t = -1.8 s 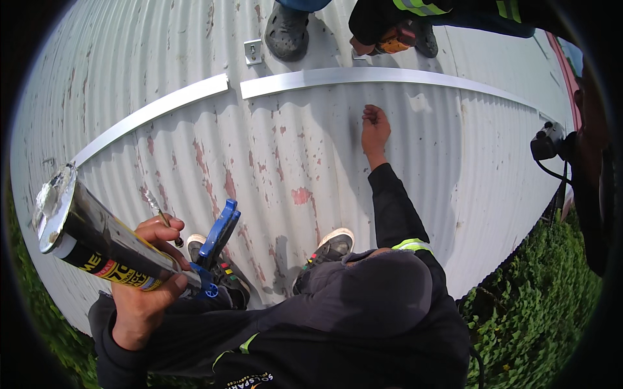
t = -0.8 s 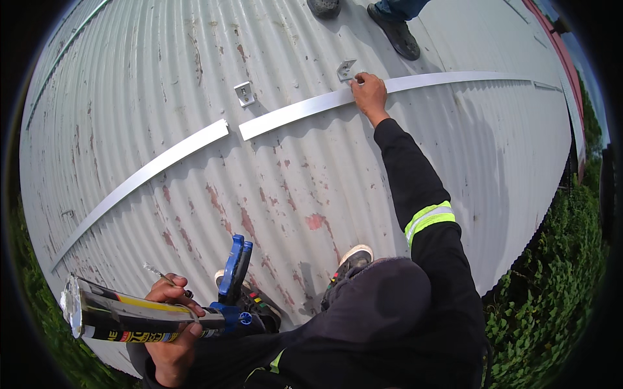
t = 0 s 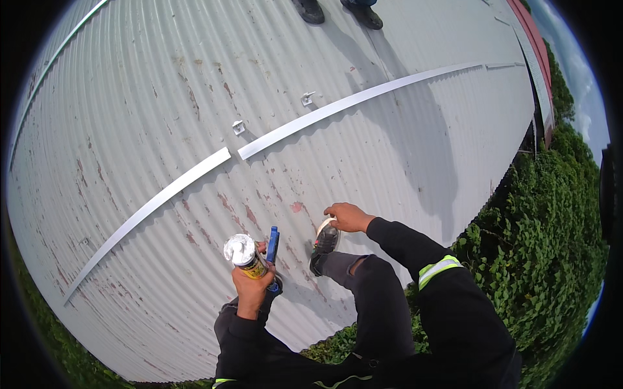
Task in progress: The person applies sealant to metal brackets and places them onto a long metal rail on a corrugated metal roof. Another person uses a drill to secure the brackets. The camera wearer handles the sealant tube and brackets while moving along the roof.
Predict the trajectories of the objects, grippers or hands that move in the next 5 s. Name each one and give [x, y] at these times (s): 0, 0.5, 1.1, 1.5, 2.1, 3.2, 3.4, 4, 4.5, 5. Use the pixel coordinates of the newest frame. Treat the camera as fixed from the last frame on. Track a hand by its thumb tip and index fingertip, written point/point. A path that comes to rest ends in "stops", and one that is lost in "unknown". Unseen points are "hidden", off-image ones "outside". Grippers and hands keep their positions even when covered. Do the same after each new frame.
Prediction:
blue caulking gun with sealant tube: [255, 265] [238, 309] [164, 285] [294, 188] [394, 164] [564, 153] [566, 150] [573, 150] [575, 152] [583, 154]
left hand: [273, 271]/[264, 249] [264, 315]/[245, 282] [202, 307]/[187, 281] [322, 211]/[303, 186] [402, 185]/[388, 176] [566, 163]/[561, 148] [569, 160]/[564, 143] [574, 161]/[572, 142] [576, 159]/[573, 148] [581, 155]/[581, 147]
right hand: [332, 224]/[327, 214] [414, 323]/[415, 323] [406, 326]/[402, 325] [417, 316]/[413, 315] [488, 265]/[485, 263] [560, 156]/[553, 149] [564, 148]/[559, 145] [557, 145]/[550, 139] [568, 141]/[566, 140] [578, 146]/[576, 144]

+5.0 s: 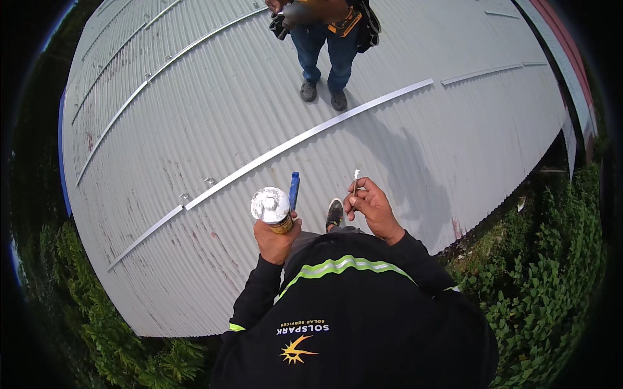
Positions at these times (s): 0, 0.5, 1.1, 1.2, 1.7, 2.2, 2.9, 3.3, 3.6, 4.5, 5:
blue caulking gun with sealant tube: [279, 220] [304, 205] [362, 213] [359, 214] [351, 210] [337, 212] [327, 197] [315, 193] [332, 193] [378, 200] [360, 200]
long screw with sealant-coated tip: [355, 186] [359, 180] [422, 152] [423, 150] [414, 147] [411, 149] [407, 160] [385, 165] [370, 169] [408, 160] [428, 154]
left hand: [298, 220]/[289, 208] [324, 209]/[311, 194] [377, 230]/[376, 214] [381, 233]/[377, 221] [375, 232]/[371, 210] [361, 229]/[356, 208] [346, 215]/[343, 196] [332, 210]/[326, 198] [342, 210]/[334, 189] [347, 213]/[346, 193] [323, 182]/[333, 192]
right hand: [352, 198]/[350, 195] [361, 188]/[357, 192] [419, 153]/[415, 152] [421, 151]/[417, 151] [415, 152]/[412, 153] [411, 156]/[407, 157] [404, 164]/[398, 165] [387, 174]/[380, 169] [369, 190]/[360, 171] [408, 194]/[409, 162] [403, 210]/[408, 166]

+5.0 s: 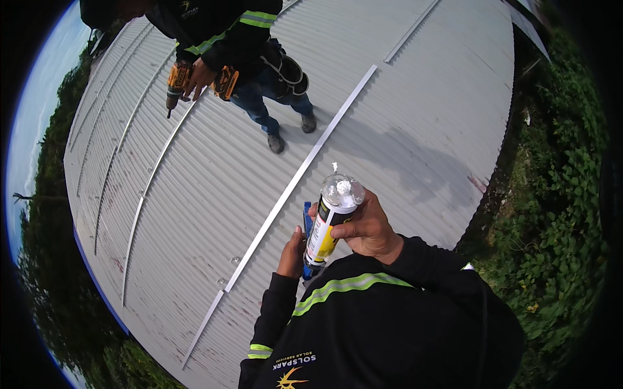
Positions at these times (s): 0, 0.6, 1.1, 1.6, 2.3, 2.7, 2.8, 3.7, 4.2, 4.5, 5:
blue caulking gun with sealant tube: [324, 233] [321, 260] [322, 264] [322, 267] [324, 265] [329, 246] [328, 245] [300, 259] [311, 255] [315, 251] [300, 258]
long screw with sealant-coated tip: [335, 171] [328, 205] [326, 212] [326, 216] [331, 213] [347, 198] [347, 198] [393, 216] [414, 229] [399, 217] [354, 194]
left hand: [299, 229]/[317, 231] [307, 233]/[311, 240] [308, 236]/[310, 245] [311, 242]/[311, 250] [312, 235]/[315, 244] [344, 268]/[325, 233] [344, 261]/[326, 230] [318, 260]/[305, 252] [324, 257]/[314, 246] [325, 257]/[315, 245] [314, 261]/[303, 249]
right hand: [333, 237]/[323, 192] [333, 278]/[322, 232] [330, 279]/[322, 242] [329, 284]/[319, 247] [327, 279]/[321, 244] [325, 251]/[331, 223] [323, 250]/[331, 222] [394, 225]/[394, 227] [411, 236]/[411, 234] [401, 223]/[399, 222] [364, 201]/[357, 198]

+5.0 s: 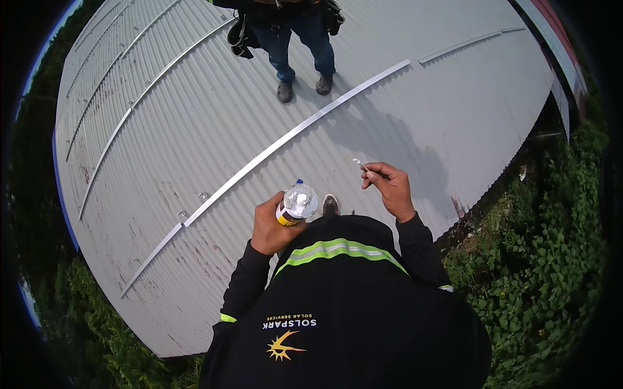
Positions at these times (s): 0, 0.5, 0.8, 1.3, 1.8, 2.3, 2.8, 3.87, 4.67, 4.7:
blue caulking gun with sealant tube: [290, 212] [286, 223] [288, 228] [290, 231] [293, 230] [292, 227] [291, 227] [295, 225] [294, 232] [294, 232]
long screw with sealant-coated tip: [363, 167] [337, 208] [336, 217] [339, 218] [333, 217] [333, 213] [335, 219] [348, 215] [343, 232] [342, 232]
left hand: [303, 220]/[296, 204] [295, 234]/[286, 217] [297, 237]/[287, 221] [299, 239]/[288, 226] [301, 238]/[290, 226] [300, 236]/[292, 220] [299, 235]/[293, 213] [304, 237]/[295, 217] stops
right hand: [370, 177]/[364, 171] [354, 210]/[347, 202] [352, 219]/[345, 212] [357, 219]/[351, 213] [348, 221]/[347, 213] [347, 219]/[348, 212] [347, 222]/[348, 216] [343, 220]/[344, 211] [346, 229]/[345, 224] [346, 227]/[345, 222]

